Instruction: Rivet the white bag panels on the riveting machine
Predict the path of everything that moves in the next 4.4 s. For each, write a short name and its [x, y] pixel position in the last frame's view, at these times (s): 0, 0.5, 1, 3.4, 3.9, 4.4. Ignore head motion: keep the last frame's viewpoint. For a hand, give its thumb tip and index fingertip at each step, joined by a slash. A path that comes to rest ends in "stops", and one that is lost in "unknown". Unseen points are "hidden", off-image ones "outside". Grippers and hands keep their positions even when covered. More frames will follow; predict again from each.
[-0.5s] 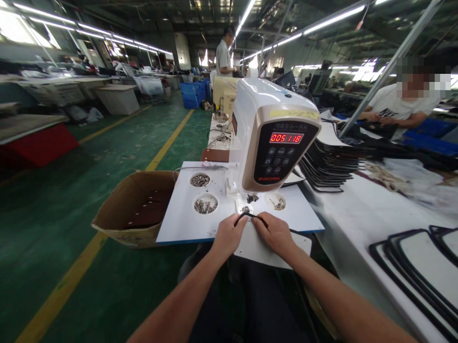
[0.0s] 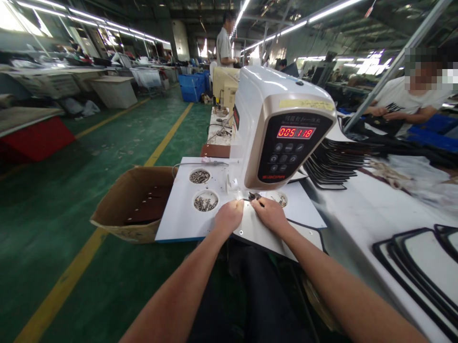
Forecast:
white bag panel with black trim: [276, 238] [253, 257] [236, 269] [444, 270] stops
white bag panel with black trim: [298, 173] [298, 173] [298, 173] [298, 173] [328, 211] [416, 321]
left hand: [242, 201]/[242, 213] [235, 219]/[231, 229] [246, 218]/[241, 230] unknown
right hand: [253, 201]/[259, 212] [264, 215]/[262, 223] [256, 215]/[257, 221] [354, 205]/[350, 220] unknown

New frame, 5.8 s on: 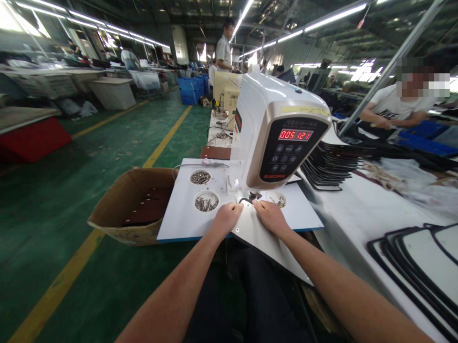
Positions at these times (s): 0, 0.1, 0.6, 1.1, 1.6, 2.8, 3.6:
white bag panel with black trim: [268, 240] [266, 249] [240, 260] [236, 247] [232, 251] [273, 232] [257, 259]
left hand: [242, 206]/[239, 218] [239, 213]/[237, 221] [252, 224]/[250, 231] [241, 205]/[239, 216] [239, 209]/[236, 221] [243, 203]/[240, 216] [234, 219]/[233, 227]
right hand: [255, 201]/[259, 214] [261, 204]/[261, 220] [256, 220]/[257, 226] [255, 200]/[257, 211] [256, 199]/[256, 211] [258, 204]/[263, 212] [267, 217]/[265, 228]

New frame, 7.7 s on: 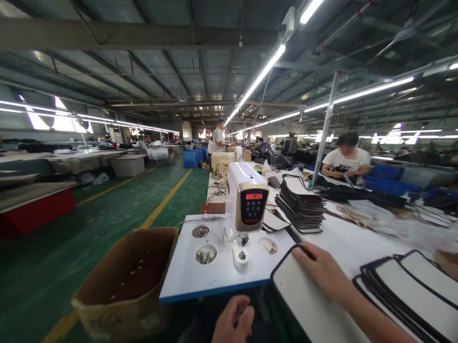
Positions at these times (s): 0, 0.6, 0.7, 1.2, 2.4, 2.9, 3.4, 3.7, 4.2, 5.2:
white bag panel with black trim: [315, 300] [274, 303] [267, 285] [265, 270] [234, 304] [234, 306] [242, 283] [258, 281] [265, 277] [246, 303]
left hand: [252, 304]/[254, 301] [244, 275]/[246, 285] [243, 259]/[243, 270] [239, 248]/[237, 261] [241, 253]/[240, 267] [240, 248]/[240, 261] [231, 284]/[229, 287] [241, 278]/[240, 278] [242, 253]/[241, 267] [236, 268]/[235, 278]
right hand: [296, 248]/[295, 251] [259, 268]/[266, 282] [255, 256]/[263, 267] [249, 245]/[257, 255] [250, 245]/[254, 257] [250, 245]/[254, 254] [264, 251]/[266, 244] [255, 274]/[253, 275] [251, 253]/[255, 262] [262, 259]/[263, 257]

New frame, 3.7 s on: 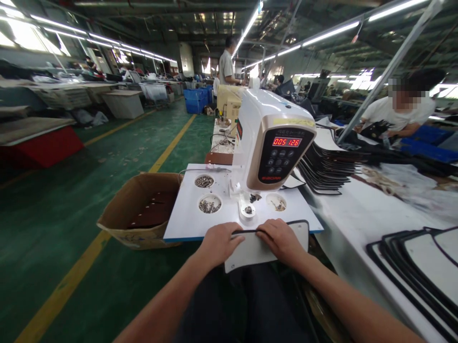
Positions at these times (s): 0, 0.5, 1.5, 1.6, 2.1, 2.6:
white bag panel with black trim: [265, 246] [272, 240] [249, 263] [245, 266] [237, 255] [235, 261]
left hand: [244, 237]/[242, 235] [247, 211]/[244, 223] [238, 226]/[236, 234] [243, 226]/[240, 235] [245, 209]/[241, 220] [243, 207]/[241, 218]
right hand: [260, 234]/[257, 233] [257, 212]/[259, 219] [269, 220]/[269, 216] [265, 224]/[266, 215] [257, 204]/[258, 210] [254, 202]/[259, 213]

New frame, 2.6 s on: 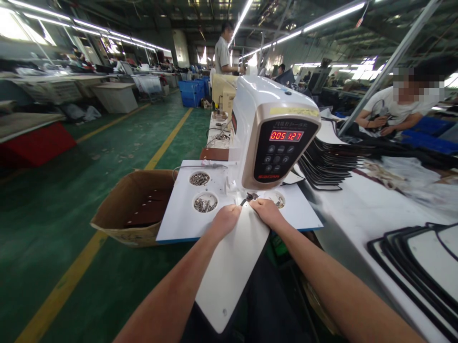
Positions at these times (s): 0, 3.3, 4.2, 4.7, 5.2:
white bag panel with black trim: [230, 265] [443, 267] stops
white bag panel with black trim: [292, 176] [362, 216] [269, 239] [270, 235] [239, 273]
right hand: [251, 200]/[256, 212] [441, 175]/[417, 173] [255, 207]/[262, 218] [252, 201]/[257, 213] [265, 226]/[265, 219]

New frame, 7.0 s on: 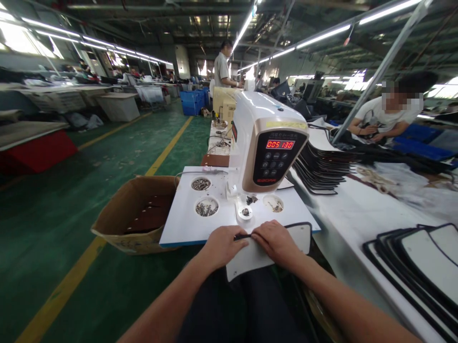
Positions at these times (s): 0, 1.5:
white bag panel with black trim: [266, 251] [244, 273]
left hand: [248, 241]/[247, 240] [239, 230]/[236, 239]
right hand: [256, 236]/[254, 238] [264, 228]/[265, 221]

